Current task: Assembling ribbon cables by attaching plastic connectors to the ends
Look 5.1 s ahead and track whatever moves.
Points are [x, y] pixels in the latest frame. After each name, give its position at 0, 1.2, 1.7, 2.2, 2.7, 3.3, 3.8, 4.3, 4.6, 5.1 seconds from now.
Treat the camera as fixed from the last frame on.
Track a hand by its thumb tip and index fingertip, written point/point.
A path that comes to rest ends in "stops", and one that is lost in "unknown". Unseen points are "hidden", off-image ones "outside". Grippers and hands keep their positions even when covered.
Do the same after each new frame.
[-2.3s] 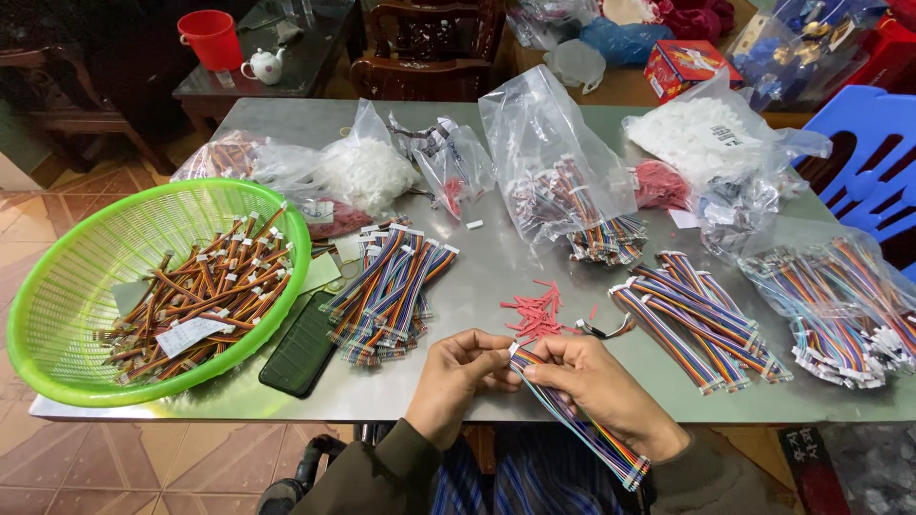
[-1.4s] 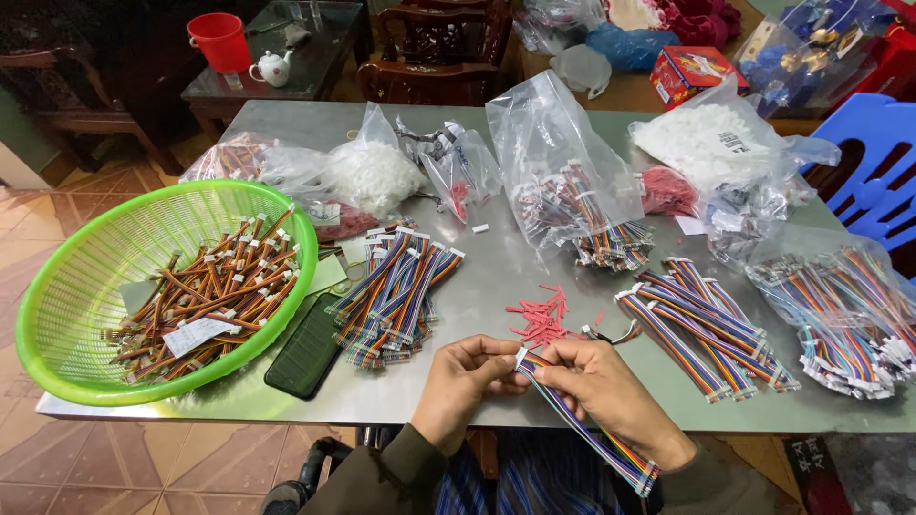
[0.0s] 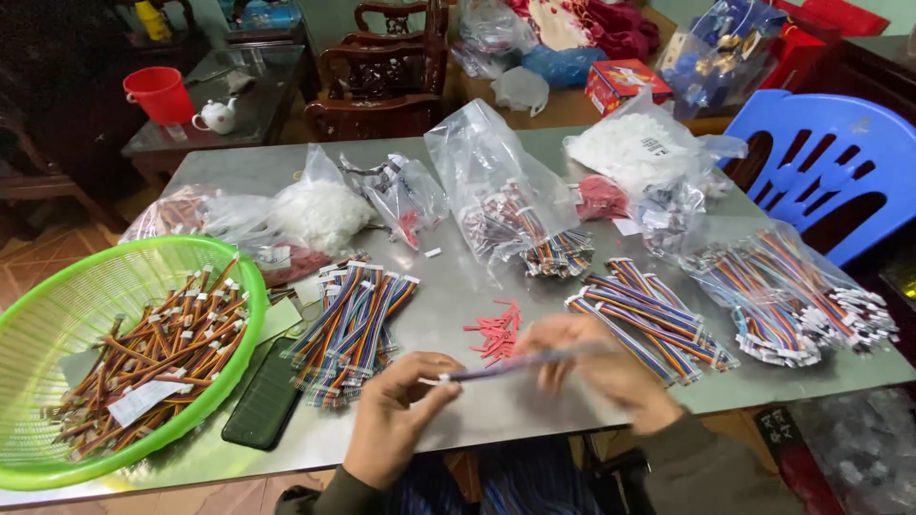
rainbow ribbon cable: [518, 363] [514, 335] [522, 352] [527, 364] [520, 386] [474, 313] [510, 352] [510, 345] [513, 346] [546, 325]
short black cable with white connectors: [546, 347] [546, 347] [546, 347] [546, 347] [546, 347] [561, 334] [505, 364] [534, 347] [549, 338] [572, 325]
left hand: [460, 390]/[458, 382] [453, 371]/[454, 354] [463, 378]/[470, 361] [468, 377]/[474, 365] [462, 377]/[472, 366] [416, 353]/[416, 340] [460, 371]/[462, 359] [472, 382]/[472, 370] [470, 377]/[471, 366] [461, 348]/[455, 324]
right hand: [533, 347]/[517, 356] [504, 359]/[494, 342] [485, 377]/[473, 350] [472, 388]/[467, 366] [462, 387]/[451, 367] [558, 336]/[564, 338] [501, 368]/[509, 383] [484, 381]/[501, 395] [484, 376]/[504, 392] [567, 337]/[575, 338]

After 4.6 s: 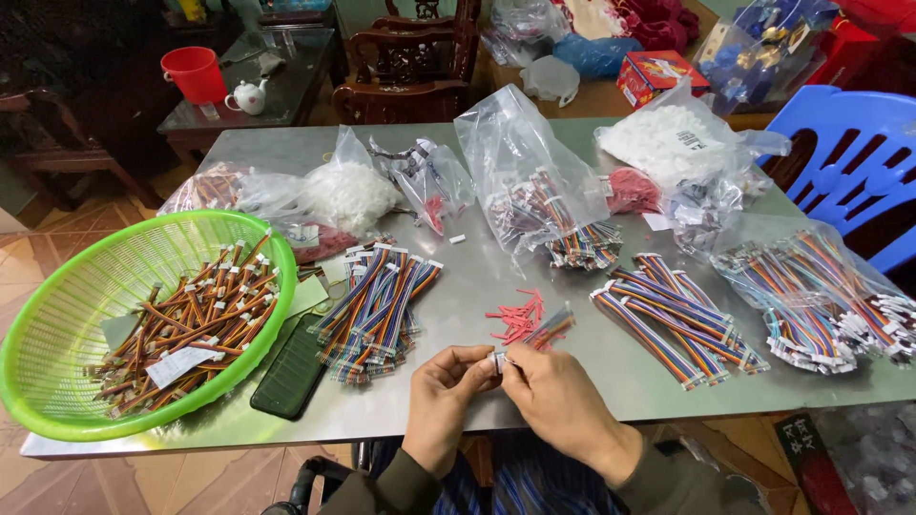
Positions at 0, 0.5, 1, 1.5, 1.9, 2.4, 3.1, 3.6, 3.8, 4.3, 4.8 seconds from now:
rainbow ribbon cable: [537, 336] [571, 317] hidden hidden hidden hidden hidden hidden hidden hidden hidden
rainbow ribbon cable: hidden hidden hidden [432, 236] [504, 303] [554, 345] [549, 352] [545, 354] [544, 353] [553, 345] [560, 337]
short black cable with white connectors: [576, 330] [599, 319] [601, 332] [580, 335] [608, 326] [558, 373] [539, 386] [536, 390] [531, 392] [537, 374] hidden
left hand: [492, 364]/[493, 353] [485, 335]/[480, 311] [385, 259]/[381, 251] [442, 215]/[453, 211] [468, 330]/[482, 317] [501, 363]/[503, 346] [505, 364]/[514, 352] [503, 364]/[511, 353] [501, 363]/[507, 352] [507, 367]/[509, 355] [516, 373]/[516, 360]
right hand: [506, 364]/[525, 381] [592, 331]/[599, 333] [579, 343]/[572, 329] [574, 341]/[572, 332] [589, 329]/[571, 307] [533, 366]/[513, 345] [515, 379]/[504, 349] [509, 379]/[501, 352] [514, 379]/[498, 345] [529, 366]/[555, 387] [526, 371]/[542, 387]

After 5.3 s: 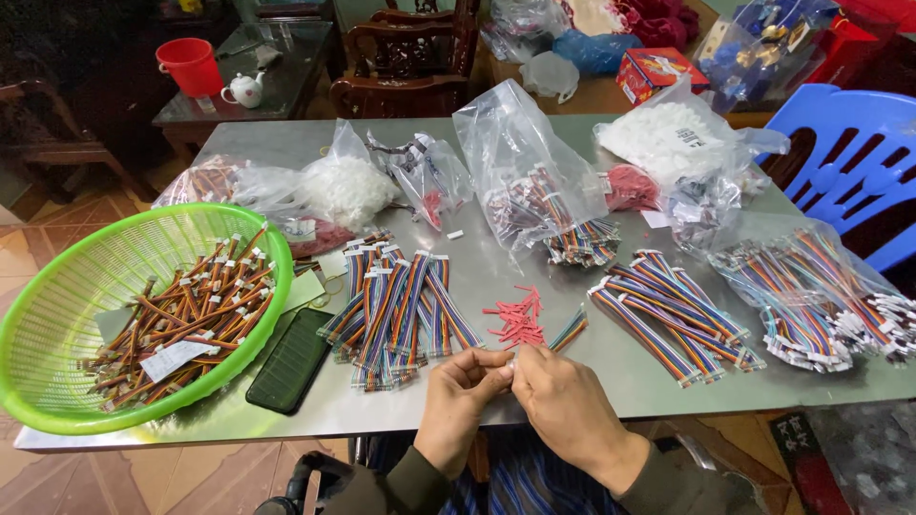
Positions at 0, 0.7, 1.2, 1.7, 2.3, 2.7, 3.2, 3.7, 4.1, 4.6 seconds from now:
rainbow ribbon cable: [558, 338] [555, 341] [655, 295] hidden hidden hidden hidden hidden hidden hidden
rainbow ribbon cable: hidden hidden hidden hidden [392, 236] [497, 314] [501, 294] [526, 315] [541, 344] [562, 351]
short black cable with white connectors: hidden hidden [626, 303] [560, 333] [573, 324] [568, 327] [581, 328] [578, 342] [570, 351] [535, 382]
left hand: [511, 371]/[510, 360] [499, 359]/[503, 349] [460, 368]/[433, 361] [432, 281]/[429, 263] [375, 240]/[397, 217] [421, 316]/[419, 300] [449, 330]/[444, 317] [464, 340]/[461, 326] [494, 357]/[497, 340] [500, 360]/[503, 344]
right hand: [520, 368]/[533, 381] [518, 383]/[532, 319] [615, 306]/[609, 306] [556, 338]/[555, 336] [554, 339]/[559, 337] [561, 333]/[566, 333] [561, 333]/[547, 328] [540, 345]/[536, 336] [531, 352]/[525, 348] [520, 377]/[501, 347]

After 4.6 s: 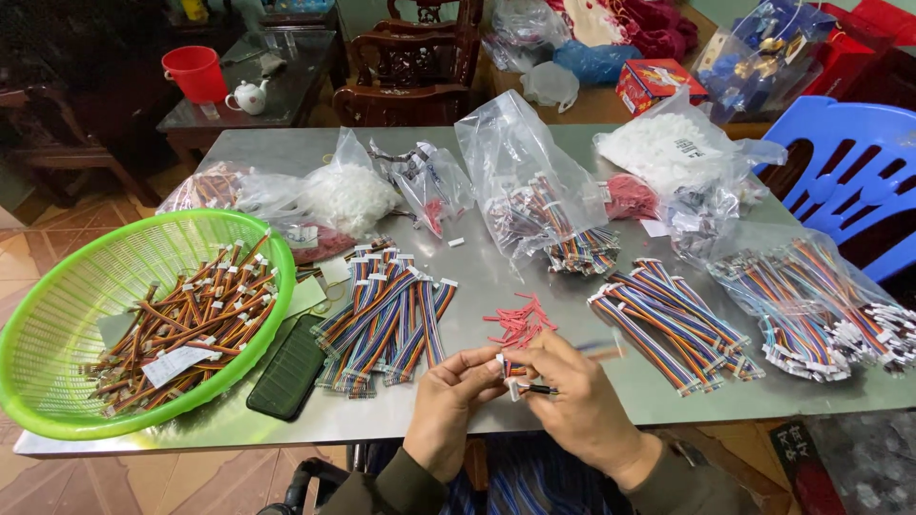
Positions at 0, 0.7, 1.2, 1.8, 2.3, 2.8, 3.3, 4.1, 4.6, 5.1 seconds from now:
rainbow ribbon cable: [561, 358] [551, 359] [561, 350] [574, 326] [659, 319] stops
rainbow ribbon cable: hidden hidden hidden hidden hidden [371, 246] [508, 303] [509, 301] [561, 335] [563, 341]
short black cable with white connectors: [534, 388] [530, 371] [563, 353] [597, 335] [573, 348] [542, 361] [572, 342] [588, 329] [580, 351] [555, 361]
left hand: [500, 366]/[502, 351] [500, 366]/[504, 357] [513, 375]/[514, 361] [503, 349]/[502, 336] [410, 290]/[411, 276] [357, 242]/[375, 228] [452, 329]/[446, 311] [454, 334]/[453, 321] [499, 359]/[506, 342] [500, 358]/[503, 341]
right hand: [519, 383]/[500, 353] [523, 371]/[545, 392] [524, 380]/[543, 397] [601, 345]/[603, 344] [558, 363]/[552, 352] [537, 366]/[538, 353] [570, 347]/[551, 332] [578, 337]/[558, 329] [533, 358]/[526, 351] [545, 367]/[513, 335]

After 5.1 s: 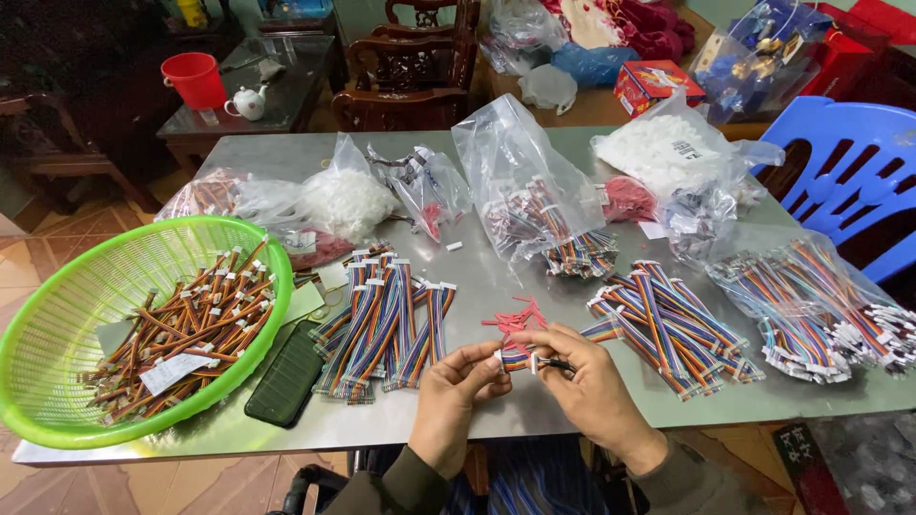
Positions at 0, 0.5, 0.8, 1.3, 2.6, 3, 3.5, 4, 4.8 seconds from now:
rainbow ribbon cable: [561, 343] [553, 341] [552, 356] [552, 362] [553, 344] [675, 303] stops
rainbow ribbon cable: hidden hidden hidden hidden hidden hidden [432, 278] [479, 334] [533, 340]
short black cable with white connectors: [552, 363] [541, 376] [546, 373] [532, 376] [566, 344] [628, 310] [564, 332] [583, 325] [562, 356]
left hand: [497, 361]/[500, 344] [498, 360]/[499, 344] [504, 363]/[506, 350] [498, 361]/[503, 353] [504, 347]/[509, 335] [439, 302]/[424, 283] [439, 278]/[453, 263] [414, 320]/[415, 306] [489, 354]/[494, 338]
right hand: [543, 369]/[510, 338] [535, 378]/[504, 343] [507, 379]/[508, 350] [510, 374]/[493, 344] [556, 351]/[561, 350] [616, 324]/[609, 313] [566, 339]/[561, 333] [578, 333]/[568, 336] [528, 355]/[515, 341]

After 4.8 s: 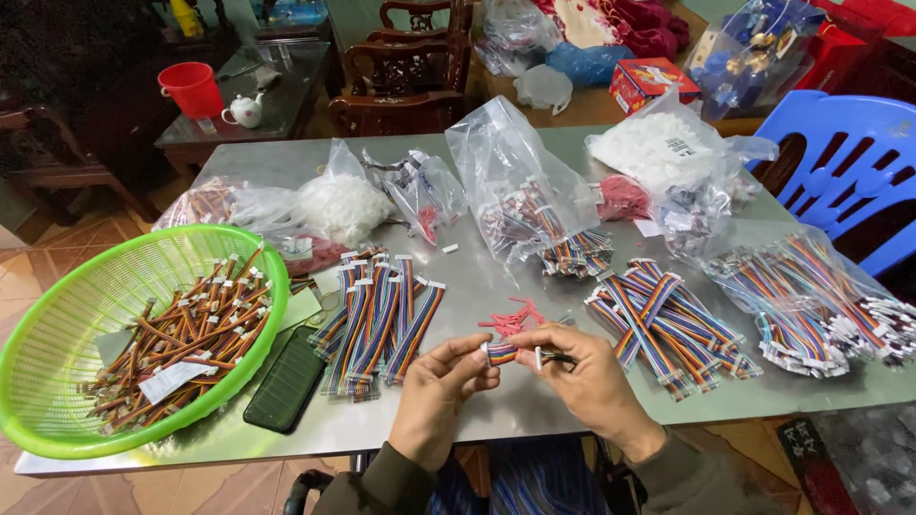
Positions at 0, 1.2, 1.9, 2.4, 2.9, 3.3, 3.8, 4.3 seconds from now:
rainbow ribbon cable: [527, 342] [547, 345] [550, 343] [584, 302] hidden hidden hidden hidden
rainbow ribbon cable: [415, 332] [415, 332] [415, 332] [415, 332] [445, 288] [489, 272] [503, 303] [506, 352]
short black cable with white connectors: [555, 358] [529, 364] [578, 330] [609, 310] [570, 333] [560, 337] [589, 317] [549, 347]
left hand: [483, 356]/[489, 341] [488, 361]/[493, 349] [503, 373]/[502, 362] [467, 325]/[457, 297] [437, 301]/[434, 281] [470, 279]/[468, 266] [454, 326]/[461, 319] [482, 356]/[487, 342]
right hand: [521, 357]/[509, 343] [514, 361]/[528, 379] [509, 372]/[521, 385] [609, 323]/[603, 307] [560, 345]/[554, 338] [566, 343]/[565, 340] [579, 320]/[559, 300] [511, 351]/[503, 344]

